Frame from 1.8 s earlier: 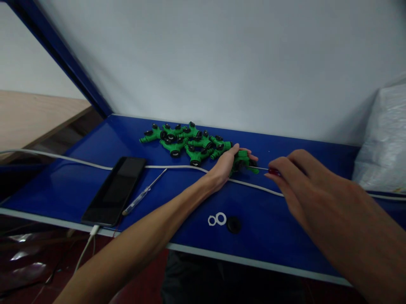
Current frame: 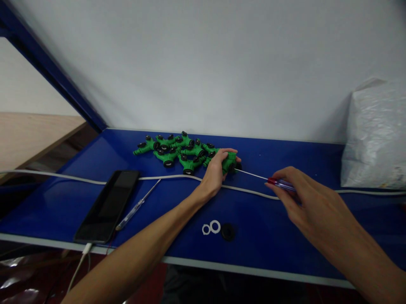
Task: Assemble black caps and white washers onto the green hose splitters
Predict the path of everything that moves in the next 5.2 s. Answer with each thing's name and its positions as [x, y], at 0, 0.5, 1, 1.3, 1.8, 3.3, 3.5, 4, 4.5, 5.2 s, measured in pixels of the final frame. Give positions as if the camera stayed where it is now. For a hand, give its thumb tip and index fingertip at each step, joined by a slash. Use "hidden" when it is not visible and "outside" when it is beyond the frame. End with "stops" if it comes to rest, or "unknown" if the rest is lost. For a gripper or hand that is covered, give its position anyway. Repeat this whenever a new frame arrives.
green hose splitter: [229, 162] [230, 163] [230, 163] [230, 162] [233, 164] [259, 183] [249, 186] [237, 168] [237, 169] [240, 172]
red and blue handled screwdriver: [271, 181] [267, 179] [271, 180] [272, 181] [271, 185] [299, 202] stops
small black rubber ring: hidden hidden hidden hidden hidden [202, 231] [202, 224] [201, 209] [220, 185] [251, 147]
left hand: [226, 153]/[237, 153] [227, 153]/[238, 153] [226, 153]/[237, 153] [226, 153]/[237, 153] [235, 149]/[237, 151] [273, 172]/[258, 174] [223, 187]/[218, 187] [199, 206]/[196, 205] [237, 150]/[228, 153] [245, 152]/[241, 157]
right hand: [271, 183]/[271, 186] [272, 183]/[265, 178] [271, 186]/[270, 185] [267, 184]/[269, 181] [272, 193]/[268, 189] [253, 190]/[251, 170] [247, 188]/[251, 183] [242, 156]/[232, 160] [238, 163]/[228, 159] [244, 153]/[235, 160]

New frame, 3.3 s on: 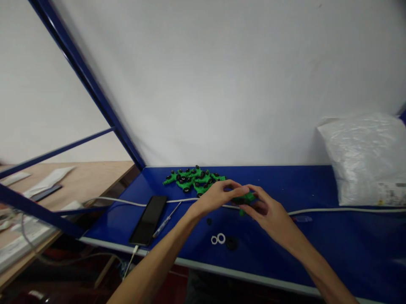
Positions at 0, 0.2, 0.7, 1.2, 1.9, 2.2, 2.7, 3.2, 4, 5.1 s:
green hose splitter: [245, 198] [239, 201] [230, 189] [230, 189] [233, 192] [234, 190] [235, 193] [236, 192] [236, 194] [239, 192]
small black rubber ring: [209, 234] [209, 230] [209, 220] [219, 201] [234, 174] [234, 173] [235, 175] [235, 176] hidden hidden
left hand: [247, 189]/[245, 193] [221, 202]/[221, 205] [209, 221]/[207, 222] [228, 176]/[225, 179] [236, 178]/[237, 181] [234, 175]/[236, 183] [235, 176]/[234, 185] [237, 178]/[237, 185] [239, 178]/[237, 185] [239, 179]/[243, 186]
right hand: [240, 203]/[241, 190] [236, 202]/[243, 200] [230, 180]/[227, 184] [228, 185]/[225, 183] [234, 178]/[230, 184] [236, 178]/[232, 183] stops

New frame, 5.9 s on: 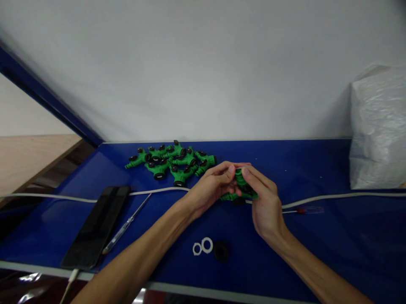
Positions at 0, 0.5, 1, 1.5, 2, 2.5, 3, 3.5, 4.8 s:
green hose splitter: [241, 185] [239, 185] [237, 186] [246, 175] [238, 167] [227, 174] [227, 188] [233, 185] [238, 175]
left hand: [243, 169]/[250, 171] [241, 167]/[243, 174] [239, 168]/[240, 175] [235, 161]/[237, 166] [228, 162]/[228, 157] [222, 168]/[224, 164] [221, 182]/[220, 174] [189, 223]/[185, 223] [233, 159]/[232, 163]
right hand: [241, 169]/[232, 170] [239, 170]/[229, 170] [237, 171]/[228, 172] [257, 154]/[245, 163] [248, 158]/[252, 141] [222, 179]/[220, 166] [216, 195]/[216, 186] [225, 187]/[222, 184] [230, 171]/[229, 165]

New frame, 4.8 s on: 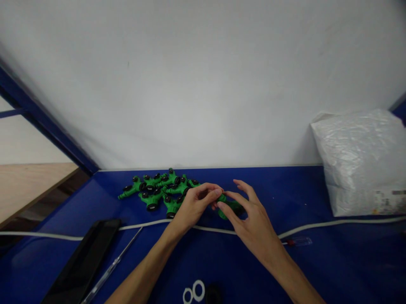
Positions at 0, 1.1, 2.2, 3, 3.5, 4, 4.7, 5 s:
green hose splitter: [228, 205] [230, 206] [230, 208] [233, 206] [231, 207] [229, 207] [219, 223] [229, 208]
left hand: [222, 191]/[223, 193] [222, 191]/[228, 195] [227, 195]/[223, 201] [227, 197]/[219, 205] [227, 199]/[221, 206] [227, 192]/[229, 196] [234, 201]/[229, 207] [206, 218]/[206, 216]
right hand: [220, 201]/[221, 195] [227, 194]/[221, 197] [228, 194]/[222, 200] [228, 197]/[221, 200] [226, 198]/[223, 203] [229, 194]/[218, 194] [212, 239]/[217, 228] [219, 216]/[225, 211]

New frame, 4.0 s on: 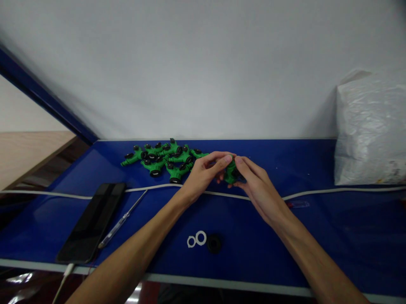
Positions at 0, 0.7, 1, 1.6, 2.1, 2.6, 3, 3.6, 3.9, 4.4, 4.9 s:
green hose splitter: [233, 171] [221, 186] [233, 173] [236, 166] [240, 160] [237, 160] [232, 162] stops
round white washer: [201, 237] [201, 237] [201, 237] [199, 217] [220, 151] [228, 160] [226, 162] [228, 167] stops
left hand: [232, 156]/[233, 163] [238, 166]/[232, 173] [210, 180]/[209, 180] [201, 221]/[197, 214] [220, 149]/[219, 147] [226, 163]/[225, 162] [227, 159]/[226, 156] [228, 168]/[229, 158] [227, 170]/[230, 157] [228, 169]/[232, 156] [225, 163]/[230, 153]
right hand: [234, 159]/[221, 161] [214, 199]/[219, 191] [223, 178]/[227, 176] [233, 169]/[232, 168] [238, 156]/[232, 163] [237, 156]/[226, 162] [230, 159]/[223, 164] [227, 171]/[228, 155] [225, 173]/[226, 158] [226, 173]/[228, 157] [227, 167]/[230, 152]

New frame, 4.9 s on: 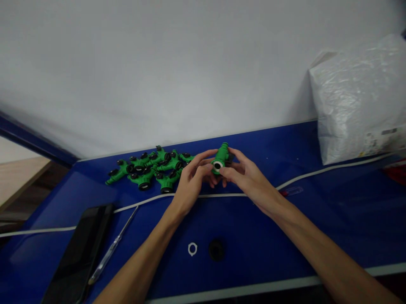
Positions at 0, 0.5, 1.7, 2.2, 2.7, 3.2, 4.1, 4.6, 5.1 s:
green hose splitter: [221, 159] [212, 163] [211, 164] [211, 166] [210, 165] [211, 161] [213, 157] [209, 162] [211, 165]
left hand: [214, 164]/[218, 152] [213, 156]/[214, 168] [213, 159]/[209, 163] [213, 158]/[213, 163] [214, 159]/[214, 163] [213, 161]/[209, 160] [219, 163]/[218, 157] [208, 157]/[206, 160] [207, 156]/[206, 158]
right hand: [216, 168]/[218, 151] [210, 173]/[206, 164] [213, 167]/[213, 158] [215, 167]/[214, 158] [216, 166]/[215, 156] [216, 164]/[216, 150] [218, 164]/[217, 155] [218, 165]/[219, 154] [214, 168]/[213, 159]

